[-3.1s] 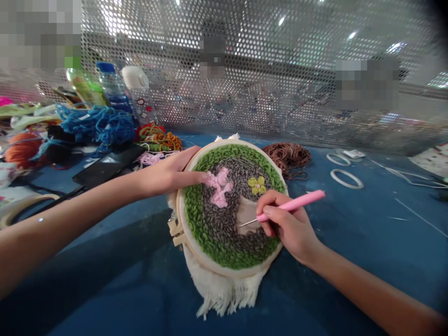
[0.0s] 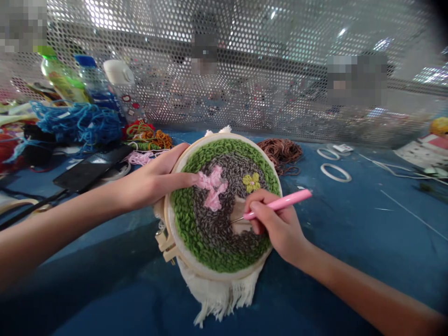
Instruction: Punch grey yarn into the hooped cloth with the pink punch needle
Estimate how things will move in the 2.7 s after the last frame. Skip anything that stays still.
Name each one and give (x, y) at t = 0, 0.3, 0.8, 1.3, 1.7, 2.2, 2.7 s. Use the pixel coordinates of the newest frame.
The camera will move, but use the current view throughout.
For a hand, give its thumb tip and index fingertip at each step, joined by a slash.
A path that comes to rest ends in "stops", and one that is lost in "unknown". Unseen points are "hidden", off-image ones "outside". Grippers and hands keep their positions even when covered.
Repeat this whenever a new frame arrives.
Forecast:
pink punch needle: (274, 205) (272, 199) (268, 199) (259, 197) (250, 223) (248, 214) (253, 214)
right hand: (247, 206)/(245, 219) (249, 199)/(249, 213) (244, 200)/(243, 212) (237, 199)/(238, 212) (228, 216)/(228, 218) (227, 215)/(228, 219) (231, 212)/(231, 214)

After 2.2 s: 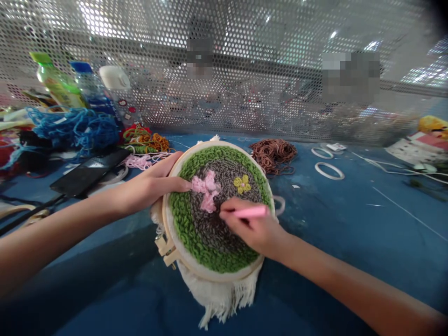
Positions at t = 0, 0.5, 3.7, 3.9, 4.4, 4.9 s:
wooden embroidery hoop with stitched cloth: (218, 210) (220, 211) (223, 225) (224, 225) (225, 225) (219, 227)
pink punch needle: (244, 214) (248, 213) (243, 188) (242, 184) (256, 188) (243, 212)
left hand: (197, 185)/(201, 163) (196, 186)/(204, 161) (197, 195)/(180, 212) unknown
right hand: (223, 215)/(225, 219) (227, 212)/(227, 214) (226, 190)/(229, 204) (224, 185)/(228, 199) (236, 196)/(238, 206) (222, 207)/(223, 214)

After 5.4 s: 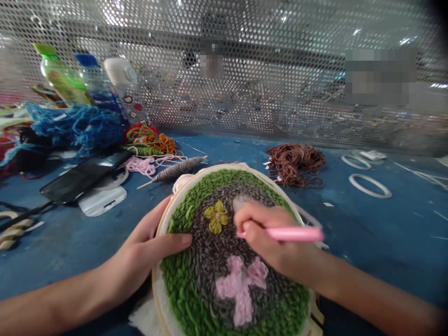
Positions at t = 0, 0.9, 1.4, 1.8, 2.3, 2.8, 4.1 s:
wooden embroidery hoop with stitched cloth: (232, 257) (233, 268) (230, 268) (228, 271) (226, 270) (226, 271) (228, 276)
pink punch needle: (279, 234) (303, 207) (297, 209) (268, 218) (262, 240) (263, 237) (259, 218)
left hand: (199, 236)/(195, 191) (195, 244)/(193, 189) (192, 248)/(192, 189) (193, 249)/(191, 192) (192, 254)/(189, 193) stops
right hand: (243, 226)/(245, 239) (270, 205)/(270, 220) (263, 204)/(262, 219) (244, 219)/(243, 231) (239, 219)/(236, 228) (238, 213)/(237, 221) (237, 204)/(234, 211)

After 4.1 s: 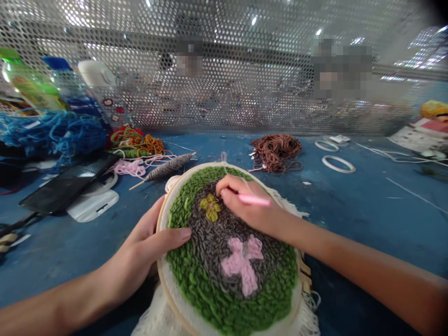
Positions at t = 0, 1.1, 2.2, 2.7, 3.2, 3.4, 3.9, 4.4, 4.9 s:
wooden embroidery hoop with stitched cloth: (227, 250) (236, 268) (239, 261) (240, 269) (238, 268) (238, 269) (237, 269) stops
pink punch needle: (249, 199) (235, 228) (242, 230) (249, 230) (255, 208) (245, 254) (243, 262) (244, 266) (252, 227)
left hand: (195, 235)/(190, 187) (176, 302)/(184, 309) (198, 243)/(198, 218) (192, 249)/(201, 221) (188, 252)/(200, 220) (191, 252)/(202, 223) (193, 253)/(204, 227) (194, 266)/(205, 232) (191, 261)/(202, 230)
right hand: (229, 190)/(226, 196) (208, 240)/(209, 250) (212, 238)/(214, 251) (214, 234)/(215, 246) (231, 210)/(231, 223) (206, 244)/(204, 252) (205, 243)/(203, 247) (206, 242)/(202, 248) (214, 222)/(214, 233)

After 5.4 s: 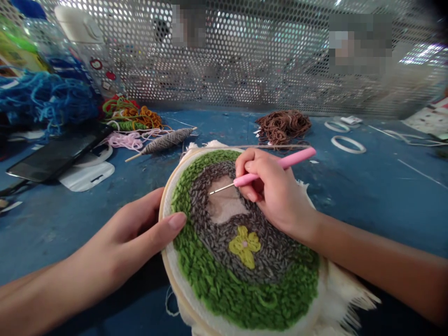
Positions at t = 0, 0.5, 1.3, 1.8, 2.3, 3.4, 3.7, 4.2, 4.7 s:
wooden embroidery hoop with stitched cloth: (242, 239) (241, 240) (244, 245) (250, 244) (250, 244) (267, 234) stops
pink punch needle: (272, 168) (265, 175) (253, 180) (239, 211) (240, 206) (283, 172) (266, 209) (285, 173) (281, 177)
left hand: (192, 226)/(201, 195) (189, 229)/(203, 198) (176, 196)/(162, 217) (197, 143)/(191, 145) (191, 161)/(188, 171) (217, 198)/(201, 220) (216, 202)/(201, 223) (214, 204)/(200, 224) (214, 207)/(198, 225)
right hand: (245, 168)/(244, 179) (232, 170)/(230, 186) (221, 179)/(222, 191) (212, 208)/(209, 212) (214, 207)/(213, 211) (256, 174)/(258, 185) (230, 203)/(229, 212) (251, 178)/(251, 192) (247, 180)/(247, 194)

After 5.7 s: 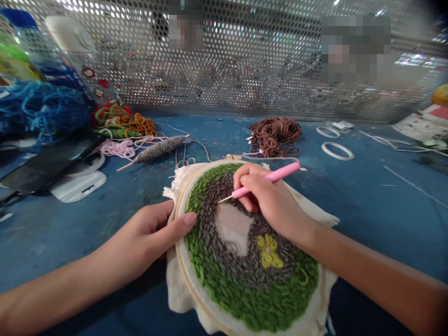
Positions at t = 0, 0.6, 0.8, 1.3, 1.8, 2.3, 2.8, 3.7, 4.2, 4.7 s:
wooden embroidery hoop with stitched cloth: (249, 246) (249, 246) (250, 245) (250, 247) (250, 247) (252, 245) (245, 242) (237, 240) (235, 241) (233, 238)
pink punch needle: (265, 181) (260, 192) (267, 176) (276, 175) (278, 177) (279, 176) (280, 183) (277, 198) (275, 202) (289, 199)
left hand: (204, 224)/(191, 235) (200, 218)/(189, 236) (200, 217)/(187, 235) (201, 231)/(187, 238) (201, 227)/(189, 237) (202, 223)/(186, 235) (196, 217)/(193, 217) (191, 202)/(187, 204) (181, 211)/(186, 205) (184, 210)/(179, 207)
right hand: (239, 181)/(238, 194) (228, 189)/(228, 201) (243, 175)/(242, 187) (252, 175)/(252, 187) (250, 179)/(251, 191) (256, 178)/(257, 189) (250, 186)/(251, 199) (248, 195)/(248, 207) (247, 201)/(252, 215) (253, 200)/(259, 216)

